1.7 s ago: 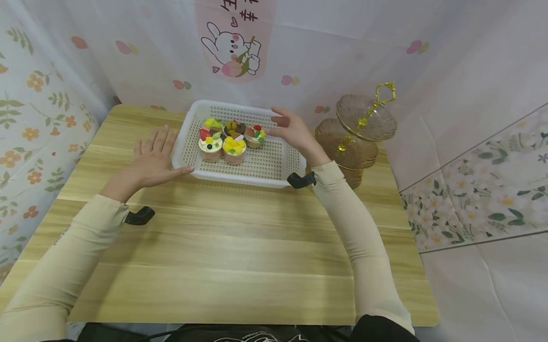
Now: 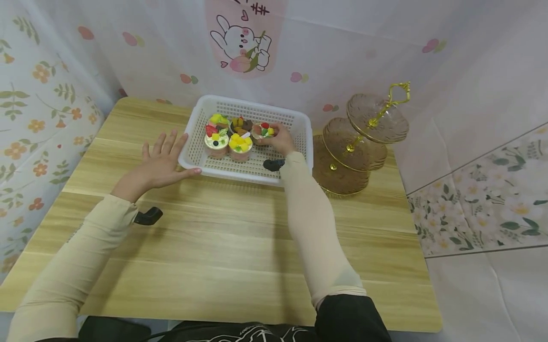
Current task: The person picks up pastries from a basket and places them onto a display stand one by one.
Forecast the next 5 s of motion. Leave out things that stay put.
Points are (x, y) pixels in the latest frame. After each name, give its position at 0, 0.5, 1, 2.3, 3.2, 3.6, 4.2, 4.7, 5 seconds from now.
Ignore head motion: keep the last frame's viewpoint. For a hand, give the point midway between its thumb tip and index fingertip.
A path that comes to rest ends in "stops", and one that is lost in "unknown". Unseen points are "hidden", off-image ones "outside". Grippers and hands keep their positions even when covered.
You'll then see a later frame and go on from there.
cream cupcake with strawberry, green leaves and yellow fruit: (264, 133) (266, 130) (273, 117) (358, 99) (387, 117) (385, 120) stops
right hand: (266, 133) (270, 129) (277, 116) (365, 101) (396, 118) (393, 121) stops

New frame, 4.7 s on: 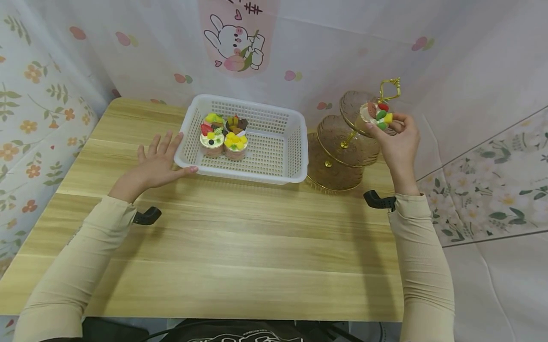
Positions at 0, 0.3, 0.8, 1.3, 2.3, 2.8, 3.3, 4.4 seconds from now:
right hand: (382, 119) (382, 118) (381, 120) (388, 124) (265, 109) (251, 121) (245, 125) (245, 125)

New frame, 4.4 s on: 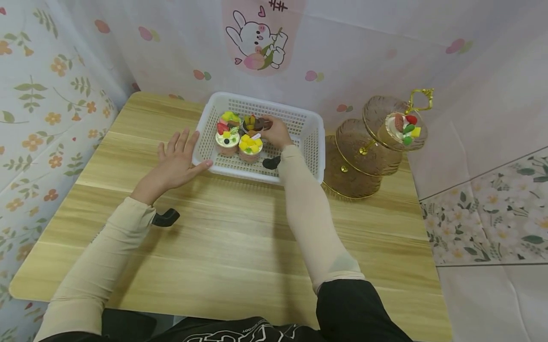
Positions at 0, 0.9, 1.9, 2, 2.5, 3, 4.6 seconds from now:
chocolate cupcake with orange fruit slices: (253, 124) (260, 126) (272, 104) (277, 103) (302, 119) (335, 141) (361, 147)
right hand: (261, 124) (264, 128) (278, 104) (283, 104) (309, 120) (340, 145) (366, 151)

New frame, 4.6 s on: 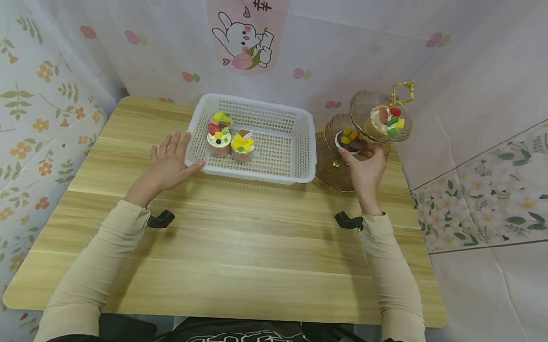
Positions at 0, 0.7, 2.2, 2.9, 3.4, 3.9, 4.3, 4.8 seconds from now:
right hand: (355, 146) (353, 145) (351, 148) (347, 150) (292, 117) (251, 102) (240, 109) (232, 116)

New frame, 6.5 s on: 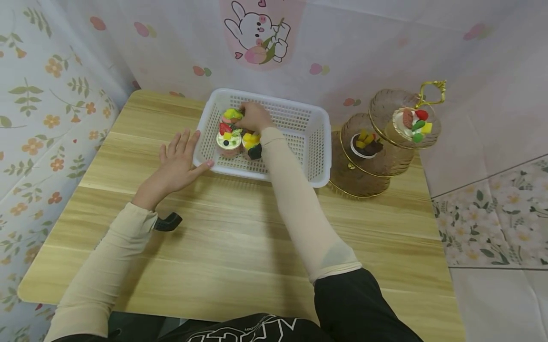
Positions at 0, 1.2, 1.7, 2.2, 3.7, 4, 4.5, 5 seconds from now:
dark cupcake with yellow, green and pink toppings: (233, 117) (242, 103) (251, 102) (262, 103) (349, 156) (365, 163) (387, 170) (396, 170)
right hand: (238, 117) (247, 103) (257, 102) (269, 103) (357, 159) (373, 167) (393, 173) (402, 172)

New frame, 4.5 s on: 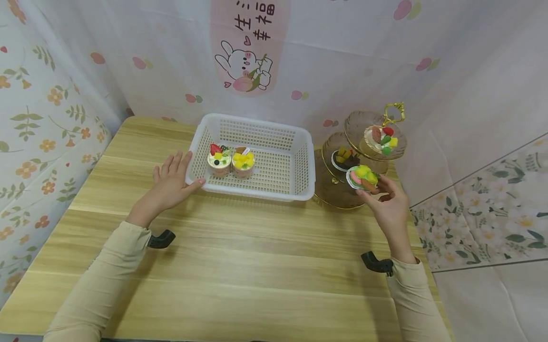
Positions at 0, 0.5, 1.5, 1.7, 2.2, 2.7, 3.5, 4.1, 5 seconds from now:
dark cupcake with yellow, green and pink toppings: (362, 179) (371, 179) (375, 169) stops
right hand: (369, 182) (377, 182) (383, 170) (382, 171) (379, 171) (377, 171) (383, 173) (349, 175) (273, 135)

